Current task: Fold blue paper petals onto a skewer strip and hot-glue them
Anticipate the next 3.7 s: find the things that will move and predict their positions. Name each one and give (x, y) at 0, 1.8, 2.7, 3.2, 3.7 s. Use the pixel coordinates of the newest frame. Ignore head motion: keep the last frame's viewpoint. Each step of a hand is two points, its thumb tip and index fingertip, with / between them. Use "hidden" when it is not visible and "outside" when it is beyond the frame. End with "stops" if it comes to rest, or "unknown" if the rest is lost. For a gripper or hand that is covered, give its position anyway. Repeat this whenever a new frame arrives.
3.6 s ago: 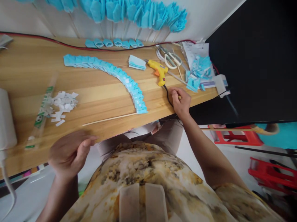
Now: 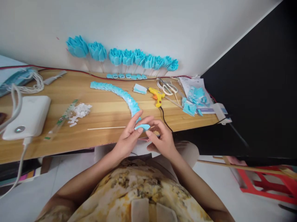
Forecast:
small folded blue petal: (142, 127) (149, 78) stops
left hand: (144, 128)/(143, 110) (110, 129)/(118, 127) stops
right hand: (145, 132)/(145, 128) (169, 78)/(166, 78) (202, 84)/(196, 87) (192, 83)/(187, 85) (193, 85)/(186, 86)

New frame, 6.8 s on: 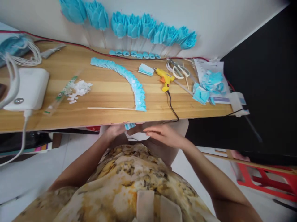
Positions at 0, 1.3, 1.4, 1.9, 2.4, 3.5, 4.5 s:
rectangular blue paper piece: (130, 126) (132, 142) (133, 144) (124, 143) (91, 112) (128, 112) (128, 82)
left hand: (133, 118)/(135, 118) (135, 146)/(141, 137) (135, 148)/(142, 138) (127, 146)/(138, 137) (87, 105)/(99, 96) (123, 91)/(121, 85) (127, 78)/(126, 88)
right hand: (149, 133)/(143, 131) (137, 134)/(133, 134) (141, 133)/(137, 134) (84, 88)/(81, 91) (98, 77)/(89, 76) (130, 107)/(130, 90) (147, 80)/(146, 78)

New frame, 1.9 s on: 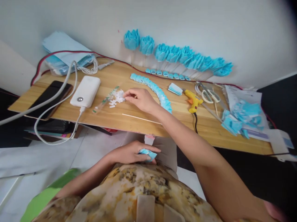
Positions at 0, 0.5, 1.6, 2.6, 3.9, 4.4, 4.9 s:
rectangular blue paper piece: (148, 154) (130, 120) (158, 126) (165, 101) (164, 100) (163, 103) (160, 101)
left hand: (153, 159)/(161, 152) (132, 114)/(137, 107) (157, 107)/(155, 100) (166, 98)/(162, 105) (158, 100)/(159, 107) (157, 102)/(160, 106) (154, 95)/(155, 103)
right hand: (125, 98)/(123, 99) (142, 92)/(135, 90) (159, 122)/(162, 106) (184, 102)/(182, 100) (165, 107)/(168, 94) (160, 109)/(161, 92) (162, 109)/(162, 92)

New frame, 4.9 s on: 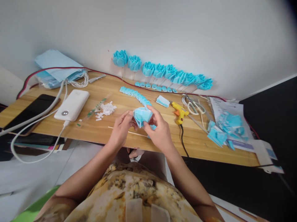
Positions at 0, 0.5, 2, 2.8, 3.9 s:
rectangular blue paper piece: (142, 116) (144, 114) (157, 103) (152, 105) (158, 105)
left hand: (135, 111)/(138, 117) (141, 118)/(135, 104) (157, 103)/(157, 106) (149, 99)/(150, 101) (154, 106)/(153, 109)
right hand: (145, 123)/(144, 107) (144, 121)/(147, 103) (160, 103)/(156, 103) (158, 104)/(154, 106) (159, 104)/(161, 110)

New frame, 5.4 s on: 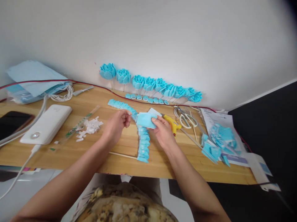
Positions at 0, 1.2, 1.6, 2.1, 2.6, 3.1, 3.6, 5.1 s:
rectangular blue paper piece: (147, 120) (145, 121) (145, 120) (145, 121) (142, 122) (143, 120) (143, 128) (149, 128)
left hand: (127, 109)/(128, 115) (82, 117)/(82, 118) (79, 110)/(81, 109) (140, 121)/(138, 115) (142, 115)/(135, 119) (140, 114)/(136, 119) (142, 115)/(139, 127) (140, 118)/(140, 122)
right hand: (150, 118)/(149, 120) (149, 118)/(149, 118) (150, 118)/(149, 119) (149, 118)/(148, 120) (151, 117)/(149, 117) (153, 115)/(151, 117) (145, 121)/(145, 122) (152, 120)/(149, 114)

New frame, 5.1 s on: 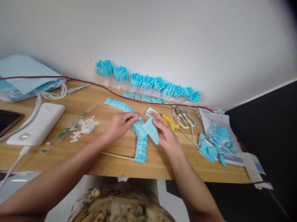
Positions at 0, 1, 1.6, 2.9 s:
rectangular blue paper piece: (147, 129) (141, 131) (141, 127) (142, 121)
left hand: (138, 118)/(138, 122) (141, 116)/(138, 121) (139, 122)/(140, 113) (140, 122)/(139, 107)
right hand: (151, 120)/(148, 114) (142, 127)/(141, 116) (147, 120)/(143, 115) (146, 121)/(147, 122)

